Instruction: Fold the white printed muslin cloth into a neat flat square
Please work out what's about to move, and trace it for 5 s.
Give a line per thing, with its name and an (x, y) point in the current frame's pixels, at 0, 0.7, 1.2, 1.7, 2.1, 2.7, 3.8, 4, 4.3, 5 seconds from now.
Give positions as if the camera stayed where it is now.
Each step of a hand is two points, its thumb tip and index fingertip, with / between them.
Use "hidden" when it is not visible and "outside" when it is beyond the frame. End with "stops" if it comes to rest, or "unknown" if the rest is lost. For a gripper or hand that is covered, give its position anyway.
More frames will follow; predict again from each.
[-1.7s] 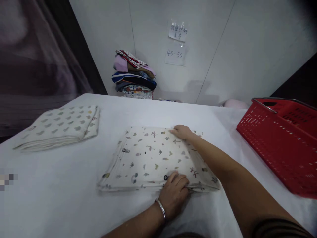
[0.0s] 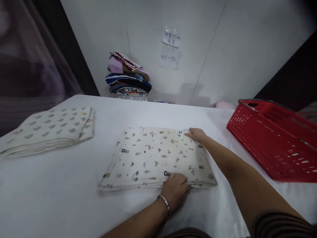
left hand: (187, 188)/(185, 189) (184, 186)/(187, 187) (185, 185)/(187, 184) (193, 183)/(193, 182) (194, 183)/(194, 182) (200, 178)/(200, 177) (210, 183)/(209, 184) stops
right hand: (185, 134)/(189, 133) (190, 142)/(191, 133) (214, 164)/(210, 162) (218, 189)/(213, 186) (216, 185)/(212, 182) (215, 180)/(212, 179) (217, 183)/(211, 175) (218, 183)/(211, 176) (218, 183)/(212, 175) (214, 186)/(210, 174)

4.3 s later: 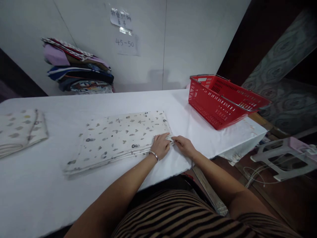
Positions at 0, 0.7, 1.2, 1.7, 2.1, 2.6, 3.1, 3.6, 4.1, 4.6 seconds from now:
white printed muslin cloth: (119, 138) (119, 138) (119, 138) (120, 138) (119, 138) (119, 138) (120, 138) (122, 138) (122, 137) (126, 137)
left hand: (168, 145)/(170, 145) (169, 145)/(171, 144) (169, 145)/(170, 146) (170, 143)/(171, 142) (170, 144)/(172, 144) (172, 143)/(173, 143) (171, 144)/(173, 144) (164, 148)/(167, 142) (162, 149)/(163, 144) (125, 158)/(127, 154)

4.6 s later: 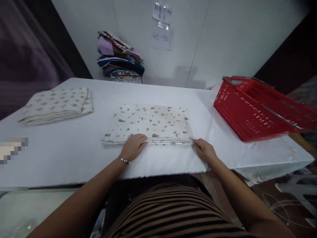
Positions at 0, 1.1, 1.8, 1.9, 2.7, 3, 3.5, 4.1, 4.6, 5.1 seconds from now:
left hand: (147, 142)/(148, 140) (171, 142)/(171, 141) (170, 143)/(170, 144) (170, 144)/(169, 145) (117, 146)/(119, 141) (108, 146)/(112, 142) (105, 142)/(110, 142) (103, 145)/(108, 144) (125, 137)/(124, 130) (129, 130)/(125, 123)
right hand: (196, 145)/(192, 141) (186, 142)/(184, 141) (183, 144)/(179, 140) (178, 145)/(174, 141) (166, 144)/(164, 143) (159, 144)/(156, 143) (159, 143)/(156, 143) (160, 145)/(156, 144) (163, 149)/(158, 145) (168, 127)/(169, 120)

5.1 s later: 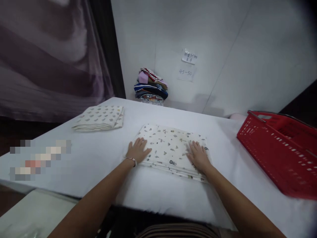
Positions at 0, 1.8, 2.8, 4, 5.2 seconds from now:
left hand: (150, 149)/(147, 141) (150, 125)/(147, 125) (145, 122)/(142, 124) (150, 145)/(149, 137) (174, 163)/(175, 161)
right hand: (188, 154)/(189, 146) (201, 136)/(203, 136) (196, 127)/(197, 127) (193, 150)/(195, 143) (187, 163)/(184, 162)

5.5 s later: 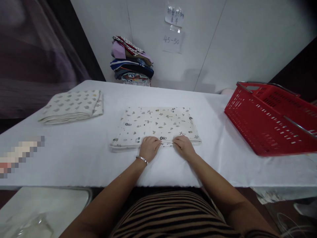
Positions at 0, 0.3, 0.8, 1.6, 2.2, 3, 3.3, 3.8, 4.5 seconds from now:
left hand: (161, 143)/(162, 143) (161, 144)/(162, 143) (161, 146)/(162, 143) (162, 142)/(162, 141) (165, 143)/(165, 145) (165, 143)/(166, 143) (166, 145)/(167, 147) (167, 144)/(169, 146) (168, 144)/(170, 141)

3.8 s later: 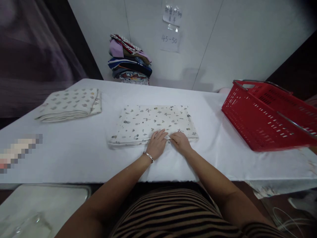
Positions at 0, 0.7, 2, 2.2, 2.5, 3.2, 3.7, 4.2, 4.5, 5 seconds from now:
left hand: (165, 140)/(167, 143) (166, 141)/(168, 138) (169, 138)/(168, 137) (169, 138)/(168, 137) (169, 138)/(168, 137) (169, 140)/(169, 139) (176, 140)/(178, 138) stops
right hand: (171, 139)/(169, 138) (170, 140)/(168, 138) (182, 140)/(179, 138) (181, 140)/(180, 138) (181, 141)/(179, 141) (183, 143)/(182, 143) (183, 142)/(182, 142) (191, 142)/(190, 142) (190, 142)/(189, 141) (193, 142)/(192, 143)

